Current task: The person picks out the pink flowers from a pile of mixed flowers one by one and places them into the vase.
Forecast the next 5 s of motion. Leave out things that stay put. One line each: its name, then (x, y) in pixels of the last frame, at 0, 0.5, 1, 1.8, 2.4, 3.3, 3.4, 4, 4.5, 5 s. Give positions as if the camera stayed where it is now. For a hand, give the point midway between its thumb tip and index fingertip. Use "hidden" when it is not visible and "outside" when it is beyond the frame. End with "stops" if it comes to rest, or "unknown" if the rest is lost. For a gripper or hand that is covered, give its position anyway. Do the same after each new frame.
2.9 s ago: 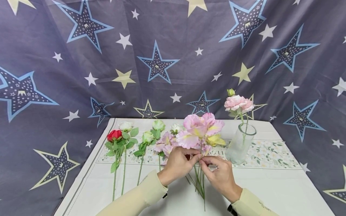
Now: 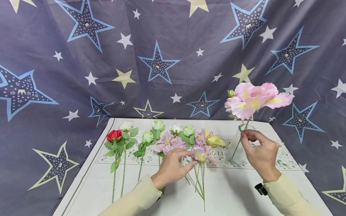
pink iris flower: (256, 102) (274, 90) (292, 75) (299, 68) (265, 89) (252, 127) stops
left hand: (191, 158) (193, 158) (194, 158) (196, 158) (195, 158) (196, 159) (195, 159) (192, 158) (189, 157) (183, 155)
right hand: (238, 132) (250, 122) (261, 111) (265, 103) (249, 117) (241, 126) (241, 130) (244, 137) (240, 146) (228, 152)

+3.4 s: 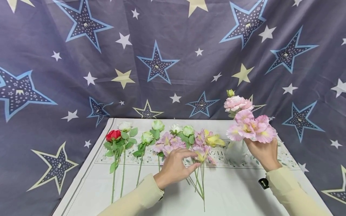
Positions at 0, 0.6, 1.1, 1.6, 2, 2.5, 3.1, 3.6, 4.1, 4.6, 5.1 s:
left hand: (195, 159) (192, 158) (189, 157) (182, 155) (169, 154) (177, 165) (181, 169) (180, 169) (178, 169) (177, 168) (176, 163)
right hand: (240, 130) (243, 137) (240, 146) (228, 152) (223, 154) (221, 156) (221, 155) (221, 155) (221, 155) (220, 156) (218, 158)

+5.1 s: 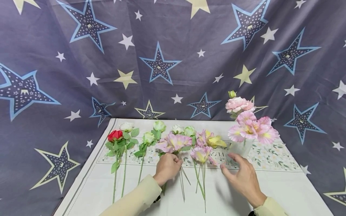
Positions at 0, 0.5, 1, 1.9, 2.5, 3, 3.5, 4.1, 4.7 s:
pink iris flower: (177, 143) (175, 138) (176, 136) (181, 134) (189, 132) (196, 134) (201, 137) (205, 140) (232, 129)
left hand: (177, 163) (175, 157) (175, 155) (180, 153) (186, 152) (192, 154) (194, 156) (197, 156) (189, 151)
right hand: (220, 159) (216, 162) (212, 162) (208, 162) (203, 159) (196, 161) (193, 161) (197, 162) (217, 152)

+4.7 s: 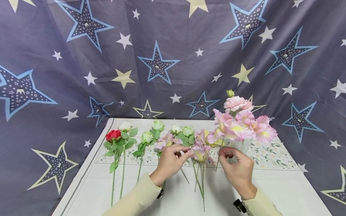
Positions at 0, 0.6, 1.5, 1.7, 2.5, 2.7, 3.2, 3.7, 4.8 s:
pink iris flower: (231, 127) (254, 123) (312, 104) (316, 101) (288, 112) (280, 114) (265, 116) (259, 120) (262, 124)
left hand: (188, 150) (181, 149) stops
right hand: (216, 150) (239, 143) (281, 129) (286, 126) (262, 121) (256, 123) (249, 127) (247, 133) (244, 139)

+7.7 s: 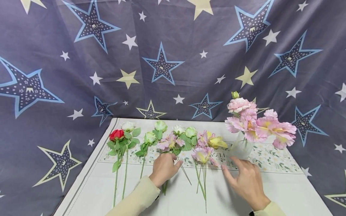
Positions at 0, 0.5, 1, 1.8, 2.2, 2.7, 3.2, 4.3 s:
pink iris flower: (171, 142) (171, 142) (171, 142) (171, 141) (172, 138) (180, 131) (188, 129) (205, 142)
left hand: (176, 159) (176, 159) (175, 159) (174, 161) (171, 161) (175, 153) (181, 152) (195, 164)
right hand: (222, 160) (221, 163) (220, 162) (221, 162) (221, 162) (220, 162) (218, 162) (207, 158)

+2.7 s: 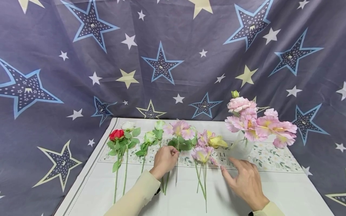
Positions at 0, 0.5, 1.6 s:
pink iris flower: (180, 131) (188, 128) (205, 141)
left hand: (175, 153) (181, 152) (195, 164)
right hand: (220, 162) (218, 161) (207, 158)

